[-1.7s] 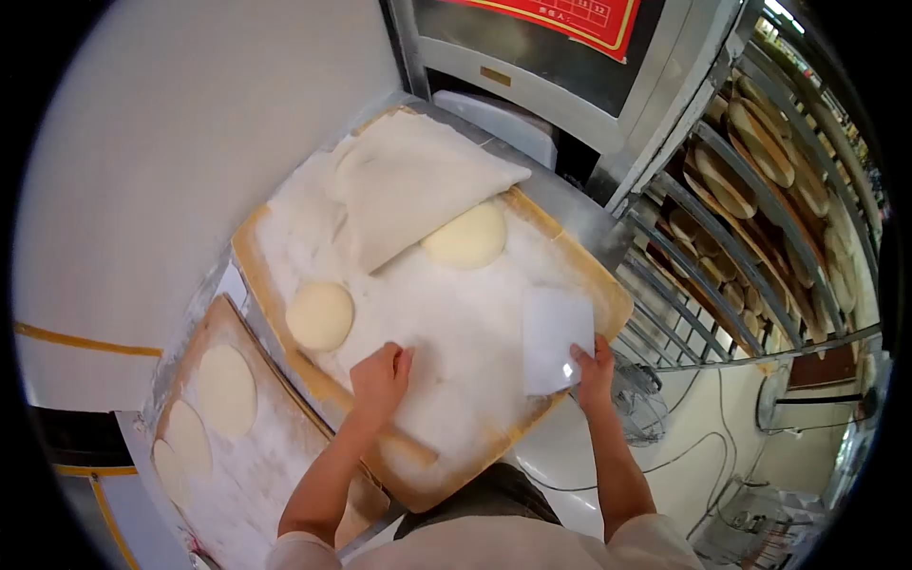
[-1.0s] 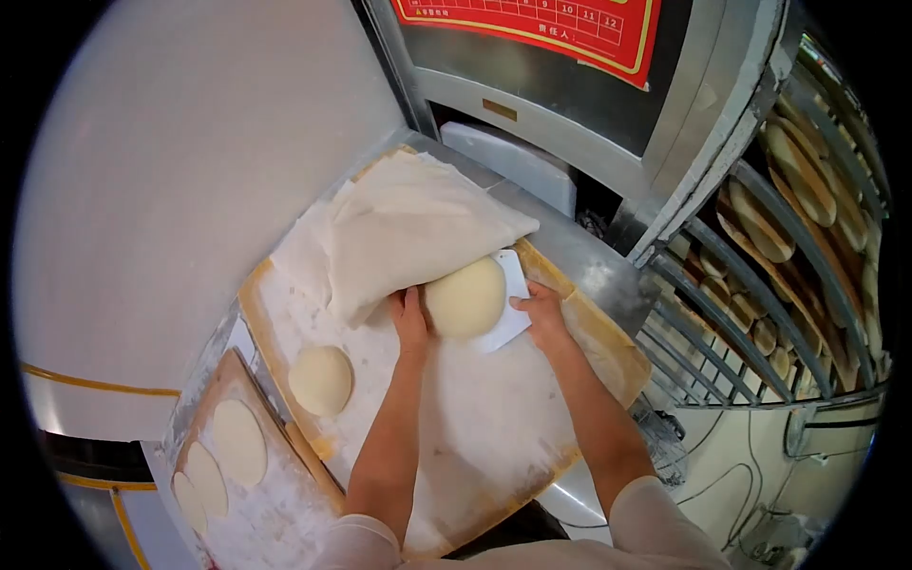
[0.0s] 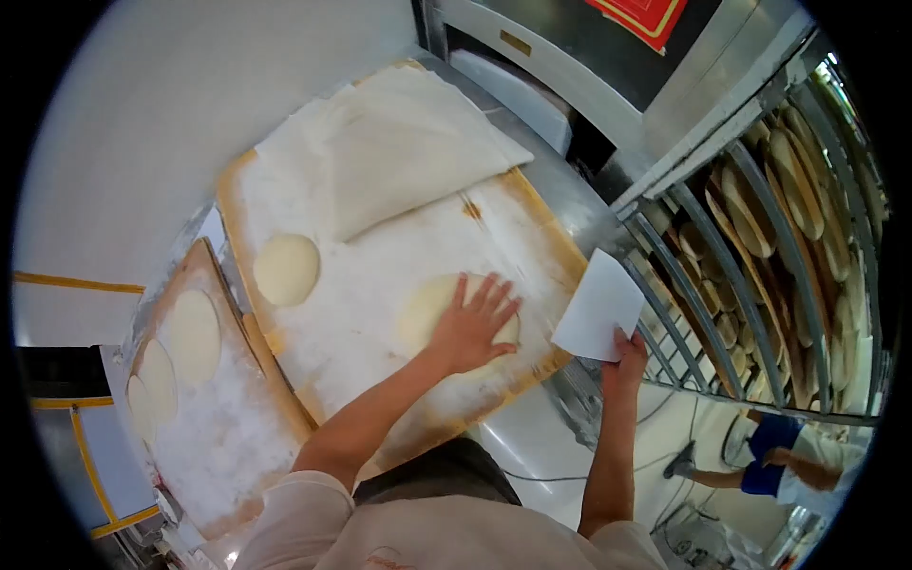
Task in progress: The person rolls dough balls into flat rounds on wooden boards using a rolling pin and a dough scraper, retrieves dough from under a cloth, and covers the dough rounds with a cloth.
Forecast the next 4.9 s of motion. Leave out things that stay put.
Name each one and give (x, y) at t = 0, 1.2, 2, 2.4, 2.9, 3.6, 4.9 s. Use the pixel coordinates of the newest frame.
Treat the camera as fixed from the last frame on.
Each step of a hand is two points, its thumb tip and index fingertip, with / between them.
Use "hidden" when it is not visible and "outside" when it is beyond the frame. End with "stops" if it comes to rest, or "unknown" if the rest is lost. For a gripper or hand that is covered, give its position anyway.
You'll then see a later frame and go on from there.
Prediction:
white plastic dough scraper: (598, 306) (457, 215) stops
wooden rolling pin: (281, 382) (461, 368) (482, 347) (475, 359) (491, 339) (436, 310) (427, 364)
left hand: (517, 344)/(517, 294) (364, 370)/(369, 347) (474, 330)/(480, 282) (451, 349)/(457, 303) (480, 293)/(488, 249) (379, 297)/(364, 260) (416, 338)/(425, 302)
right hand: (618, 332)/(623, 320) (439, 460)/(453, 431) (525, 394)/(540, 367) (532, 412)/(550, 396) (541, 386)/(559, 373) (483, 268)/(487, 231) (460, 452)/(480, 445)

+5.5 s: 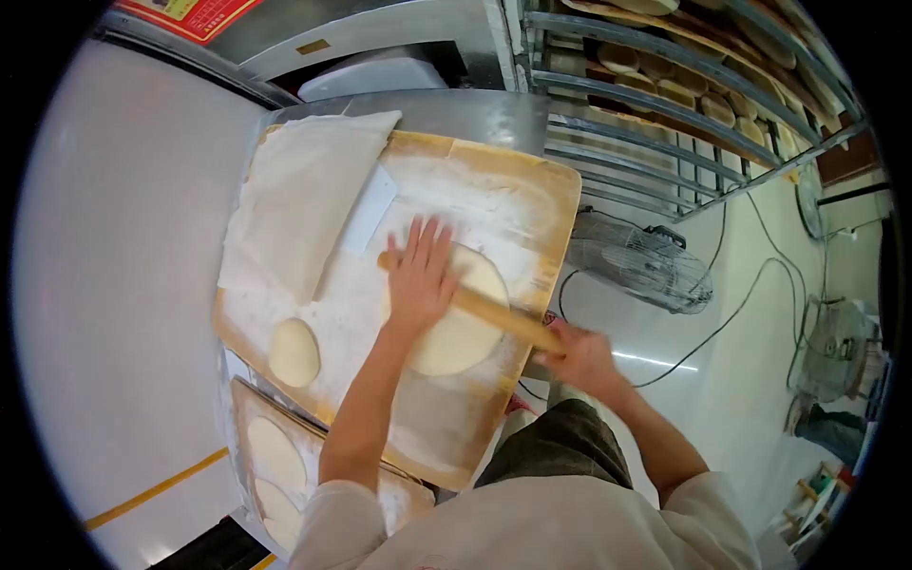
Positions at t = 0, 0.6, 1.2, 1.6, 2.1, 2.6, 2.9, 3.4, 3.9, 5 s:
wooden rolling pin: (479, 305) (471, 323) (414, 268) (415, 301) (440, 318) (474, 311) (477, 320) (440, 373) (452, 281) (430, 357)
left hand: (458, 272)/(447, 230) (448, 267)/(433, 224) (347, 268)/(316, 248) (353, 324)/(324, 299) (395, 336)/(354, 310) (475, 294)/(457, 248) (474, 311)/(463, 267) (428, 362)/(410, 321) (399, 274)/(375, 240) (408, 394)/(367, 381)
right hand: (538, 357)/(555, 337) (543, 369)/(562, 350) (438, 221)/(418, 190) (441, 252)/(417, 217) (478, 271)/(453, 236) (546, 373)/(561, 360) (536, 395)/(555, 379) (509, 424)/(519, 410) (513, 277)/(495, 233) (400, 289)/(367, 260)

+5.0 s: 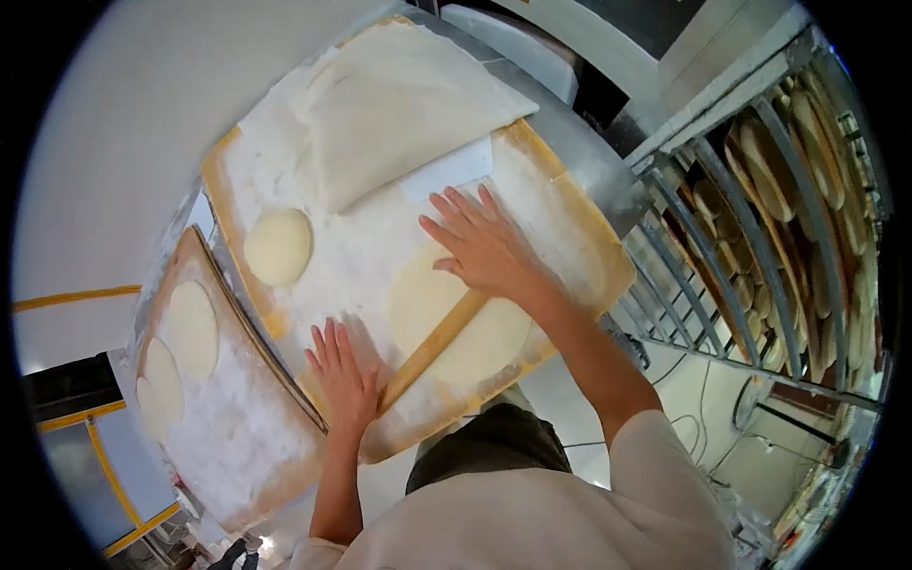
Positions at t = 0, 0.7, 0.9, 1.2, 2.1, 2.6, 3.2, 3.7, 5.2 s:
wooden rolling pin: (432, 346) (516, 311) (482, 331) (468, 338) (469, 337) (393, 372) (295, 396) stops
left hand: (387, 366)/(352, 330) (560, 280)/(571, 240) (507, 307)/(517, 272) (527, 305)/(538, 275) (463, 308)/(471, 286) (333, 388)/(331, 372) (254, 378)/(249, 370) (228, 299)/(225, 290) (399, 199)/(405, 167)
right hand: (451, 273)/(440, 227) (525, 402)/(539, 391) (499, 423)/(514, 410) (482, 433)/(502, 418) (499, 425)/(516, 407) (438, 451)/(453, 436) (367, 437)/(365, 416) (511, 352)/(510, 337) (449, 159)/(452, 157)

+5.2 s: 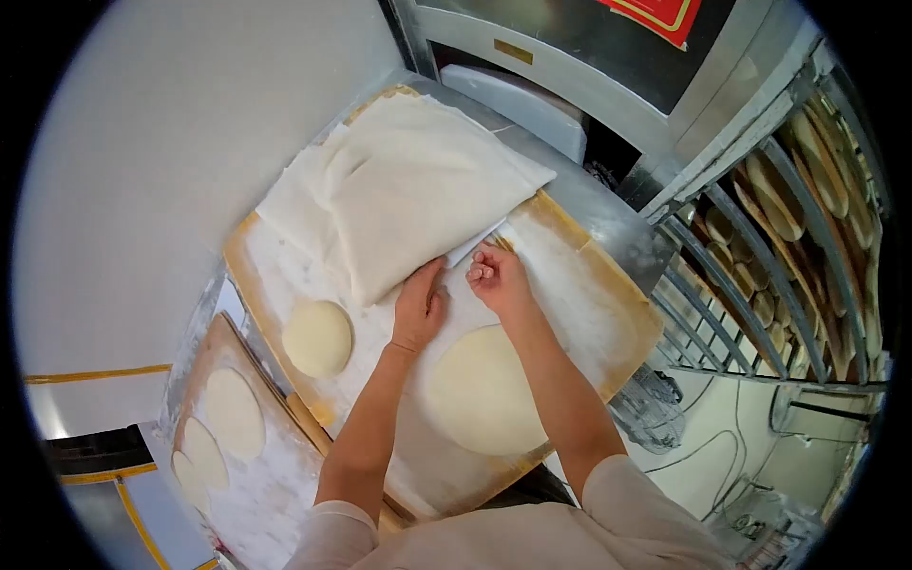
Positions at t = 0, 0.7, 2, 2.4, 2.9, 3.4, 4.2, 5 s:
large dough piece: (489, 390) (489, 390) (269, 560) (253, 554) stops
white plastic dough scraper: (475, 244) (612, 295) (271, 549) (260, 534) (257, 535) (280, 531) stops
wooden rolling pin: (322, 442) (322, 442) (322, 442) (322, 442) (322, 442) (322, 442) (236, 548) (241, 539)
off-white cloth: (410, 188) (378, 119) (367, 202) stops
left hand: (436, 293)/(439, 261) (399, 230)/(393, 204) outside/(242, 569) (249, 563)/(234, 558) (245, 547)/(228, 540) (247, 535)/(228, 526) (198, 556)/(186, 548) (219, 519)/(201, 507)
right hand: (480, 247)/(482, 244) (642, 303)/(641, 290) (268, 562)/(261, 551) (263, 541)/(259, 534) (258, 540)/(254, 532) (364, 491)/(359, 472) (262, 561)/(242, 551) (257, 548)/(243, 536)

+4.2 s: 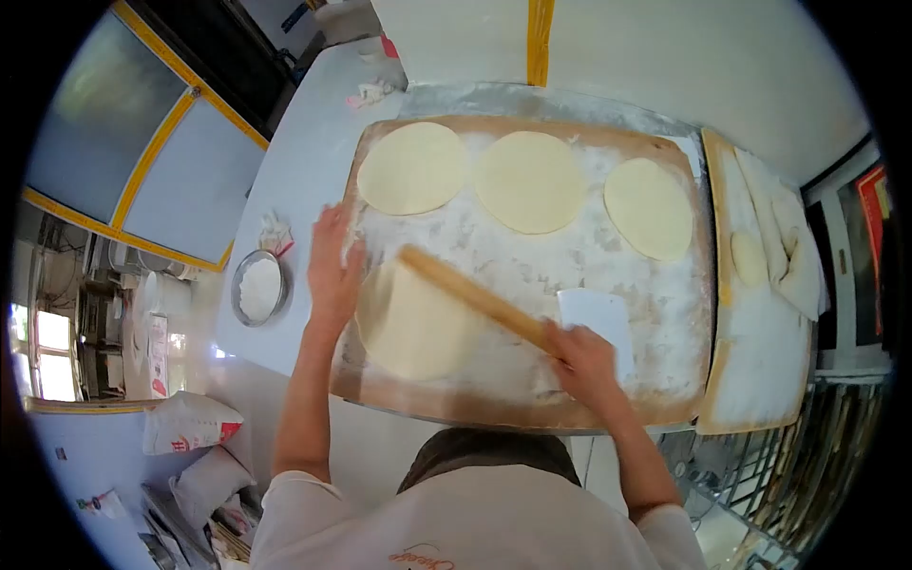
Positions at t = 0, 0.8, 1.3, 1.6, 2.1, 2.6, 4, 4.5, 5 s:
small dough piece: (747, 258) (747, 258) (747, 258) (747, 258) (747, 258) (747, 258) (750, 259) (712, 316) (650, 343)
white plastic dough scraper: (597, 328) (597, 328) (597, 328) (597, 328) (603, 347) (605, 347) (738, 290) (712, 339) (738, 334)
wooden rolling pin: (484, 304) (438, 292) (391, 380) (606, 317) (747, 324) (747, 324) (747, 324) (747, 324) (717, 331)
left hand: (360, 246)/(345, 212) (448, 242)/(443, 203) (376, 413)/(371, 375) (497, 365)/(509, 339) (597, 342)/(597, 307) (610, 343)/(610, 307) (747, 233)/(741, 223) (693, 280)/(705, 289) (646, 309)/(626, 282)
right hand: (551, 358)/(546, 322) (498, 329)/(510, 300) (454, 423)/(450, 407) (596, 420)/(615, 399) (677, 374)/(682, 358) (613, 343)/(614, 332) (761, 291)/(760, 289) (741, 334)/(740, 317) (711, 380)/(720, 362)

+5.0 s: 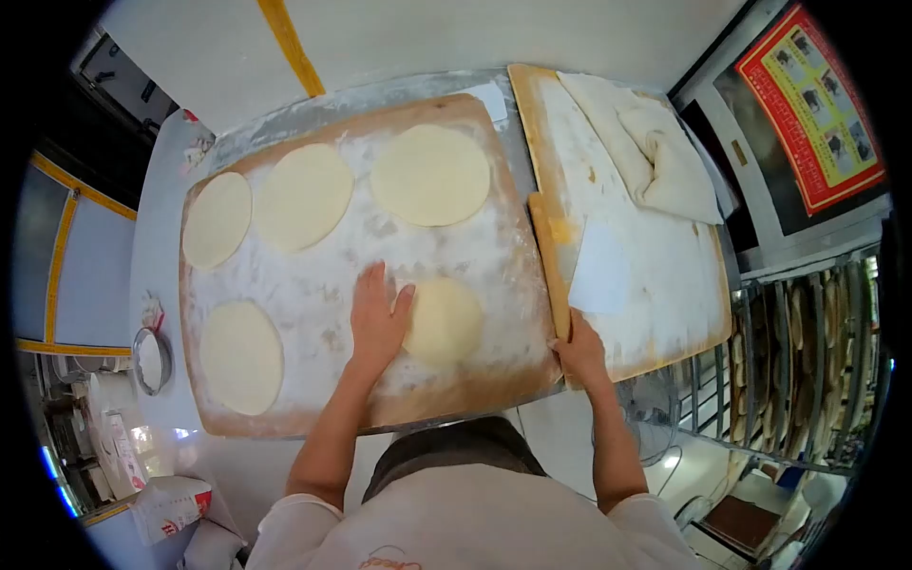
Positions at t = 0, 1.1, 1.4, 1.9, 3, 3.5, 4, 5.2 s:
wooden rolling pin: (551, 278) (478, 306) (480, 296) (449, 367) (471, 365) (492, 339) (439, 390) (451, 376)
left hand: (412, 288)/(388, 266) (444, 281)/(433, 241) (444, 261)/(443, 217) (395, 397)/(388, 365) (426, 411)/(422, 392) (500, 292)/(513, 254) (428, 352)/(432, 310) (407, 369)/(408, 326)
right hand: (561, 335)/(572, 310) (527, 331)/(538, 310) (529, 312)/(544, 283) (513, 350)/(507, 333) (522, 344)/(509, 318) (522, 406)/(537, 398) (462, 442)/(479, 432) (500, 418)/(515, 404)

